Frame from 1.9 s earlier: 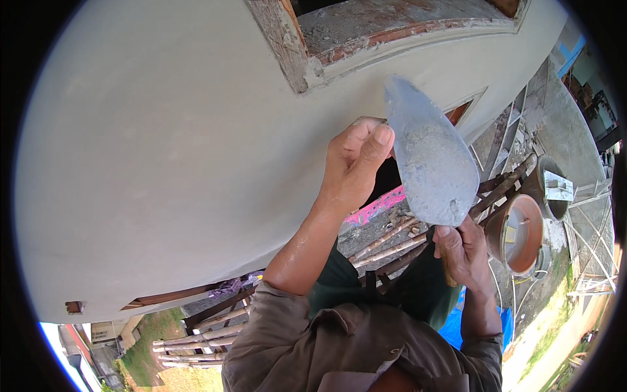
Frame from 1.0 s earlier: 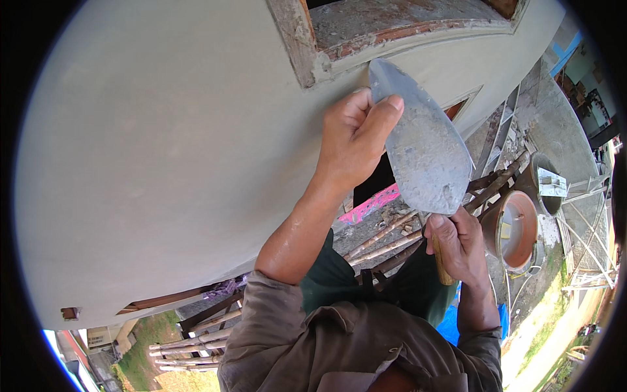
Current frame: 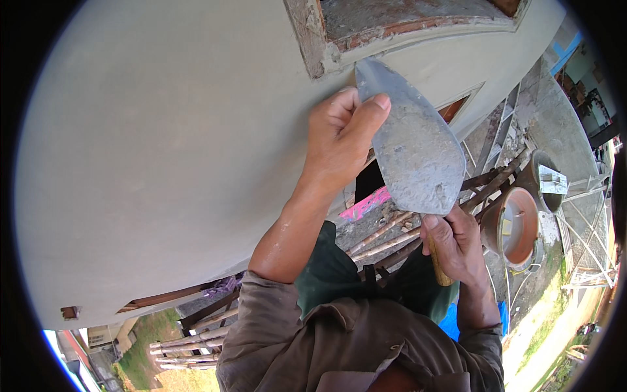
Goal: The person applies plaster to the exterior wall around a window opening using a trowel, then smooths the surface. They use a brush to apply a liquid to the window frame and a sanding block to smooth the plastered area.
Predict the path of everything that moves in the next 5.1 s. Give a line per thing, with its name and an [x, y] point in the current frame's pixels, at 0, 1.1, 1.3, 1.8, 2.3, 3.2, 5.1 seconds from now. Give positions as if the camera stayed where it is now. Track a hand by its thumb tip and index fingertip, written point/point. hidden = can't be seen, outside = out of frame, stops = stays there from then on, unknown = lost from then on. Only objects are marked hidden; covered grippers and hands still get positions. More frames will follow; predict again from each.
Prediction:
steel trowel with wooden handle: [421, 169] [395, 184] [394, 187] [394, 185] [444, 142] [488, 191] [457, 242]
left hand: [382, 94]/[366, 126] [349, 110]/[326, 147] [346, 113]/[323, 151] [346, 117]/[328, 152] [397, 136]/[397, 141] [360, 197]/[361, 204] [391, 242]/[386, 234]
right hand: [427, 218]/[417, 211] [405, 234]/[397, 225] [404, 237]/[396, 225] [407, 236]/[399, 226] [442, 185]/[439, 175] [481, 211]/[483, 210] [512, 227]/[516, 233]

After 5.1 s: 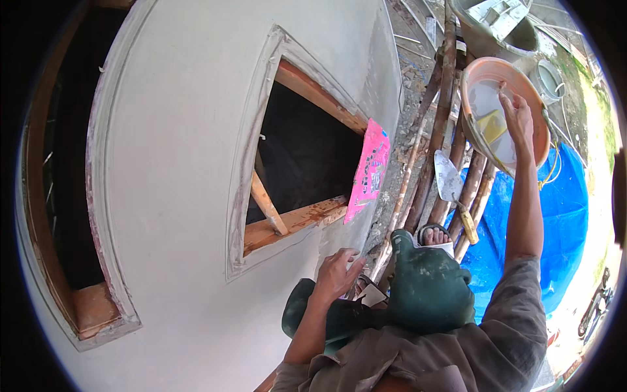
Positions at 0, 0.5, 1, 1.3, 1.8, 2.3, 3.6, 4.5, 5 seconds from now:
wide plaster-stained paintbrush: [503, 88] [476, 96] [419, 112] [317, 60] [294, 173] [302, 109] [436, 82] [302, 101] [291, 169]
left hand: [361, 262]/[354, 254] [340, 270]/[332, 264] [315, 283]/[308, 277] [318, 298]/[313, 292] [330, 297]/[325, 291] [337, 296]/[332, 292] [346, 284]/[341, 279] [350, 293]/[345, 290] [351, 294]/[345, 289]
right hand: [499, 107]/[511, 106] [470, 107]/[473, 103] [443, 108]/[433, 98] [325, 65]/[319, 59] [298, 156]/[290, 150] [311, 97]/[303, 91] [465, 96]/[460, 82] [312, 96]/[306, 88] [298, 167]/[293, 151]

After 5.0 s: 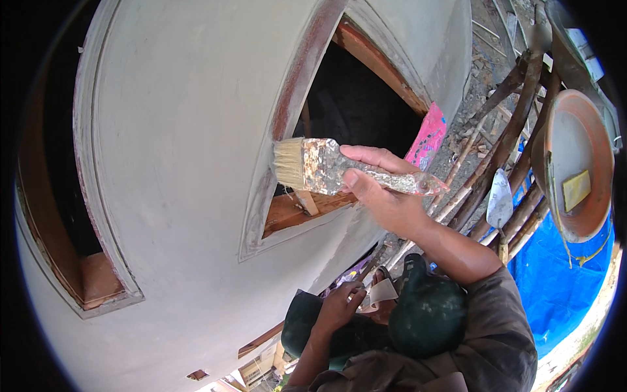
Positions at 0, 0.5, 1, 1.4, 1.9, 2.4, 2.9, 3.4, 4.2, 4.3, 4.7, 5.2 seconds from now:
wide plaster-stained paintbrush: [338, 169] [348, 193] [583, 135] [413, 21] [425, 7] [349, 111] [328, 214] [361, 151] [589, 126] [518, 112] [311, 223] [320, 223]
left hand: [364, 294]/[359, 285] [366, 291]/[362, 281] [365, 283]/[361, 274] [350, 286]/[347, 274] [345, 294]/[342, 280] [346, 305]/[343, 287] [351, 310]/[348, 292] [349, 311]/[347, 292] [353, 308]/[349, 289] [354, 310]/[350, 292] [350, 320]/[345, 299] [350, 320]/[347, 300]
right hand: [348, 164]/[347, 137] [364, 194]/[362, 164] [584, 132]/[584, 125] [436, 34]/[427, 18] [428, 2]/outside [363, 115]/[366, 92] [342, 225]/[344, 198] [371, 173]/[376, 143] [593, 140]/[593, 125] [536, 138]/[534, 109] [328, 225]/[329, 197] [338, 232]/[340, 201]

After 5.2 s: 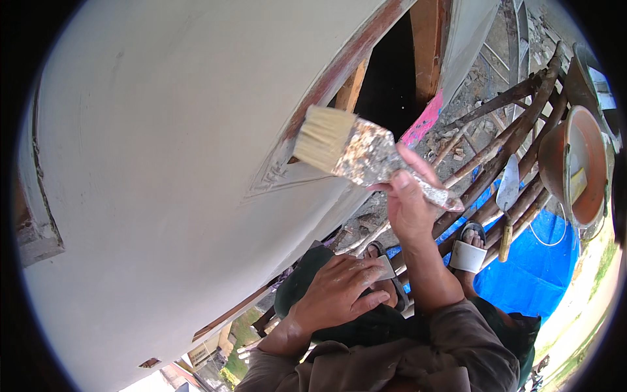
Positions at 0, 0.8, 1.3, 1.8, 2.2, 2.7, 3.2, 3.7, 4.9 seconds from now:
wide plaster-stained paintbrush: [374, 157] [409, 159] [585, 157] [474, 33] [437, 121] [343, 168] [365, 178] [336, 180] [587, 139]
left hand: [382, 296]/[381, 269] [382, 303]/[377, 291] [374, 296]/[372, 275] [383, 292]/[379, 267] [383, 299]/[380, 272] [387, 303]/[386, 279] [388, 305]/[387, 281] [390, 303]/[385, 282] [387, 298]/[384, 274]
right hand: [407, 167]/[403, 133] [432, 184]/[443, 156] [587, 150]/[592, 148] [474, 58]/[489, 40] [410, 152]/[438, 123] [358, 200]/[360, 178] [375, 203]/[380, 170] [367, 211]/[355, 185] [594, 149]/[594, 141]

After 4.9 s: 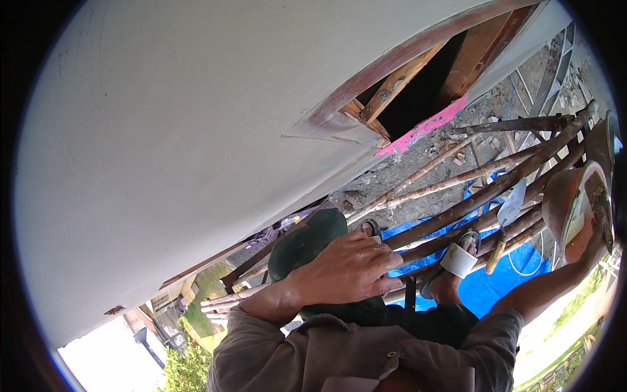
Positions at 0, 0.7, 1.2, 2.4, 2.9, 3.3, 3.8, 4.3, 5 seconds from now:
wide plaster-stained paintbrush: [598, 201] [401, 135] [389, 142] [412, 145] [410, 141] [586, 167] [576, 220] [591, 222] [458, 140]
left hand: [394, 287]/[398, 261] [391, 301]/[394, 274] [390, 304]/[390, 274] [391, 304]/[392, 276] [387, 303]/[390, 275] [398, 289]/[400, 263] [410, 273]/[407, 250] [414, 276]/[412, 251] [396, 313]/[401, 287]
right hand: [601, 213]/[603, 206] [428, 166]/[415, 137] [422, 174]/[410, 144] [422, 160]/[415, 141] [421, 153]/[415, 138] [587, 174]/[589, 161] [581, 216]/[575, 212] [588, 233]/[594, 230] [473, 170]/[480, 146]

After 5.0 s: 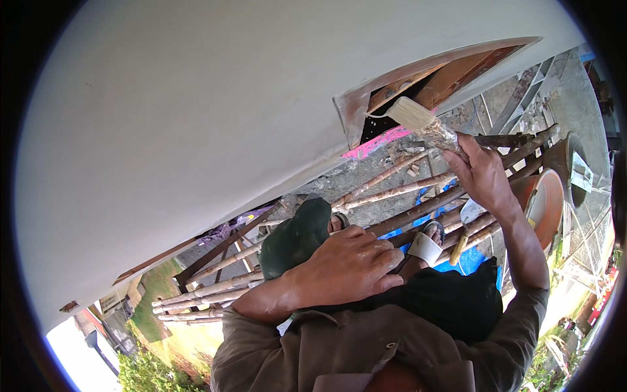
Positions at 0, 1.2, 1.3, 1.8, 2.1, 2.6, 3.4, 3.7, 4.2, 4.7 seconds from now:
wide plaster-stained paintbrush: [438, 132] [391, 136] [391, 138] [394, 134] [385, 135] [373, 140] [415, 134] [556, 186] [557, 204] [398, 144]
left hand: [392, 283]/[396, 256] [393, 288]/[397, 259] [395, 289]/[399, 260] [391, 286]/[395, 257] [390, 284]/[396, 254] [385, 282]/[391, 254] [384, 279]/[387, 249] [387, 271]/[389, 242] [391, 262]/[393, 238] [390, 282]/[395, 252]
right hand: [450, 156]/[456, 138] [401, 150]/[404, 132] [399, 151]/[403, 134] [402, 148]/[406, 133] [393, 147]/[395, 133] [383, 149]/[385, 139] [425, 145]/[430, 140] [551, 200]/[554, 197] [555, 218]/[556, 212] [408, 160]/[410, 139]

